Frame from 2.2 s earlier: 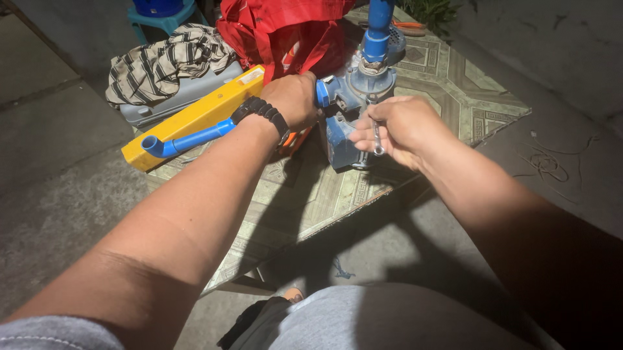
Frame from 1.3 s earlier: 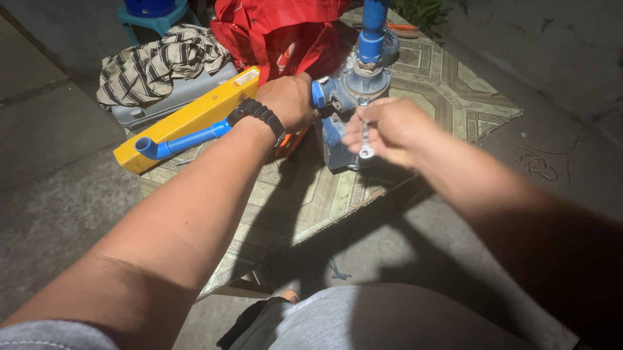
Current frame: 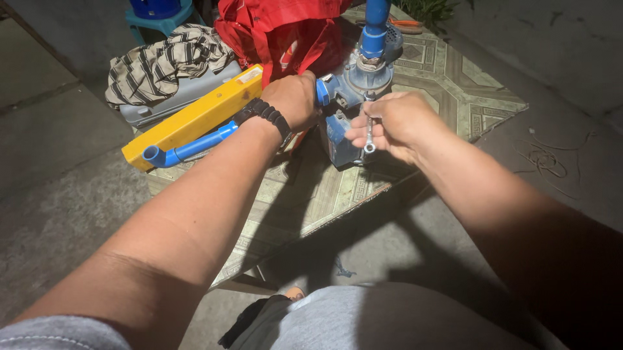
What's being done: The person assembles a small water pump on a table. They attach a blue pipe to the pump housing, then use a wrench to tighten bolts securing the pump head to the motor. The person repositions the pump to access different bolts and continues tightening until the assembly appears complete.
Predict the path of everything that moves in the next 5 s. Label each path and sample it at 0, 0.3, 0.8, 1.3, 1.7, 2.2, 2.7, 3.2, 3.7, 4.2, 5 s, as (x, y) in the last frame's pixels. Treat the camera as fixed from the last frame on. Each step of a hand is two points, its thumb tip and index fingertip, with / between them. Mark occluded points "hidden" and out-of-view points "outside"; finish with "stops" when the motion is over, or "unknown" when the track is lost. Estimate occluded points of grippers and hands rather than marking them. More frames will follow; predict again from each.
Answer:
blue water pump with pipes: (359, 97) (359, 96) (360, 92) (362, 99) (364, 103) (350, 105) (378, 108) (402, 105) (389, 111) (366, 120) (369, 121)
small silver wrench: (370, 126) (352, 126) (340, 117) (424, 78) (415, 69) (435, 77) (453, 84) (470, 90) (442, 114) (415, 130) (414, 134)
left hand: (313, 106)/(306, 89) (314, 110)/(307, 90) (314, 108)/(306, 89) (309, 106)/(309, 81) (312, 105)/(310, 81) (309, 104)/(289, 49) (331, 155)/(300, 158) (376, 136)/(353, 124) (366, 121)/(339, 113) (348, 125)/(316, 113) (358, 128)/(314, 117)
right hand: (369, 102)/(365, 110) (356, 108)/(352, 111) (355, 103)/(348, 103) (425, 74)/(417, 86) (418, 75)/(416, 81) (370, 80)/(380, 46) (368, 48)/(380, 36) (466, 39)/(459, 47) (454, 66)/(440, 74) (426, 90)/(407, 97) (418, 100)/(418, 106)

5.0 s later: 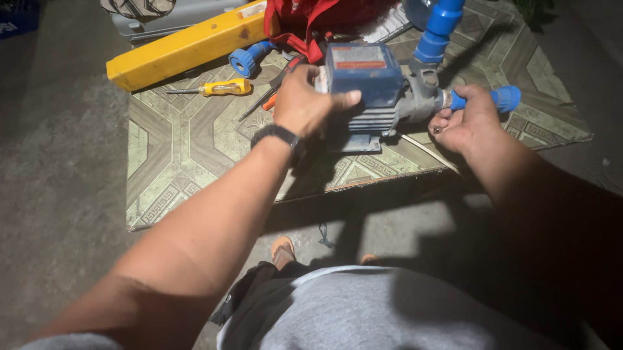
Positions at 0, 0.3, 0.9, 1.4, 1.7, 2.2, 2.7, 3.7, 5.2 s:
blue water pump with pipes: (385, 97) (385, 94) (389, 95) (387, 93) (388, 91) (383, 90) (381, 92) (368, 101) (396, 119)
small silver wrench: (438, 127) (440, 125) (445, 126) (454, 117) (457, 116) (454, 115) (452, 118) (452, 136) (449, 147)
left hand: (357, 101)/(317, 73) (357, 84)/(319, 67) (361, 92)/(316, 73) (355, 93)/(317, 72) (353, 90)/(320, 71) (354, 65)/(333, 73) (349, 79)/(321, 73) (337, 122)/(292, 76) (382, 143)/(373, 58)
right hand: (457, 88)/(456, 96) (457, 84)/(457, 93) (459, 86)/(460, 94) (460, 80)/(460, 89) (463, 77)/(464, 84) (461, 72)/(462, 85) (460, 76)/(460, 87) (450, 108)/(441, 122) (450, 121)/(444, 121)

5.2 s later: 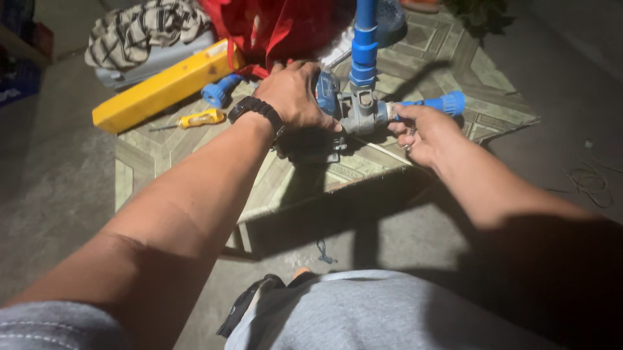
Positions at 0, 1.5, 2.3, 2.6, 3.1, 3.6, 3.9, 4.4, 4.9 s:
blue water pump with pipes: (343, 112) (297, 88) (267, 97) (254, 98) (288, 98) (315, 106) (314, 89) (338, 86) (337, 75)
small silver wrench: (405, 131) hidden hidden (334, 96) hidden hidden hidden (351, 99) (343, 102)
left hand: (334, 134)/(314, 65) (274, 94)/(272, 58) (219, 18)/(223, 31) (194, 20)/(202, 37) (268, 15)/(275, 26) (355, 14)/(369, 14) (303, 58)/(331, 35) (341, 101)/(348, 30) (346, 97)/(349, 26)
right hand: (399, 109)/(395, 110) (340, 26)/(352, 31) (299, 63)/(297, 31) (318, 83)/(308, 87) (283, 34)/(283, 10) (278, 26)/outside outside (351, 105)/(351, 106) (341, 81)/(340, 80)

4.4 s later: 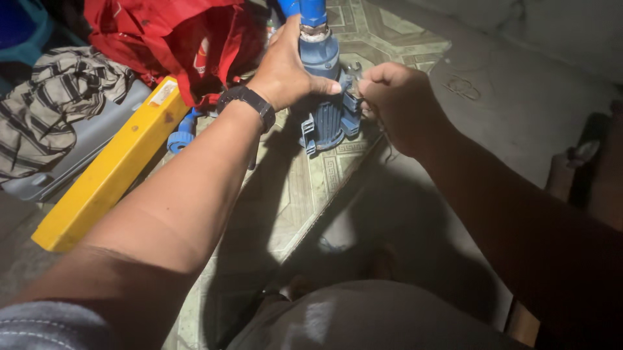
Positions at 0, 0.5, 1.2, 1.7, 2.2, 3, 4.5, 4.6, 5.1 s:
small silver wrench: (358, 83) (354, 88) (346, 69) (339, 74) (348, 53) (334, 64) (331, 67) (332, 66) (335, 71)
right hand: (362, 88)/(359, 89) (347, 68)/(341, 69) (370, 75)/(371, 78) (348, 82)/(341, 91) (354, 74)/(342, 74) (360, 76)/(335, 60) (378, 71)/(331, 69) (379, 72)/(334, 70) (367, 79)/(332, 76)

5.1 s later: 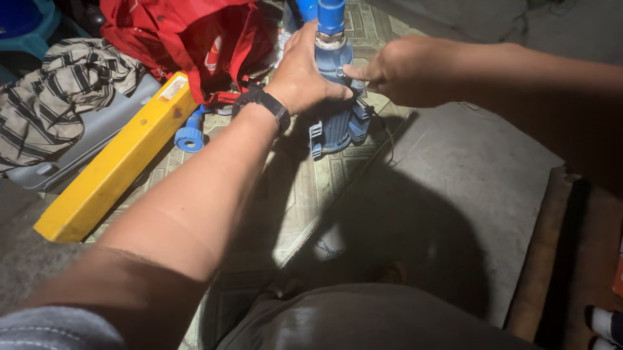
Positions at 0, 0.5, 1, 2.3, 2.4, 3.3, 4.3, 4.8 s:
small silver wrench: (348, 73) (347, 71) (349, 71) (351, 65) (352, 66) (383, 64) (367, 96) (352, 91)
left hand: (347, 96)/(322, 20) (334, 57)/(331, 23) (335, 61)/(329, 28) (321, 30)/(324, 20) (309, 30)/(308, 21) (344, 98)/(303, 34) (321, 75)/(327, 67) (341, 91)/(320, 7)
right hand: (379, 82)/(345, 78) (374, 88)/(348, 76) (352, 80)/(361, 77) (361, 74)/(358, 73) (362, 73)/(362, 75) (381, 56)/(374, 69) (389, 119)/(390, 122) (359, 91)/(358, 95)

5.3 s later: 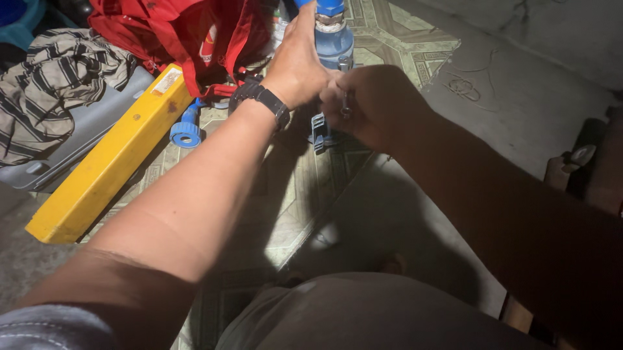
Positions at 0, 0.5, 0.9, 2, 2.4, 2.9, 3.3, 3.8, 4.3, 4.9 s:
small silver wrench: (345, 95) (345, 80) (345, 91) (341, 69) (342, 69) (344, 69) (346, 69) (347, 69) (348, 67) (359, 70)
left hand: (345, 78)/outside (350, 74)/outside (354, 70)/outside (348, 62)/outside (345, 60)/outside (357, 64)/outside (353, 68)/(321, 2) (352, 71)/outside (353, 74)/outside (358, 76)/(322, 3)
right hand: (339, 86)/(338, 83) (341, 84)/(341, 83) (337, 84)/(339, 86) (336, 79)/(350, 82) (331, 80)/(347, 85) (335, 87)/(350, 86) (337, 88)/(347, 94) (337, 89)/(353, 93) (344, 90)/(361, 90) (361, 98)/(382, 96)

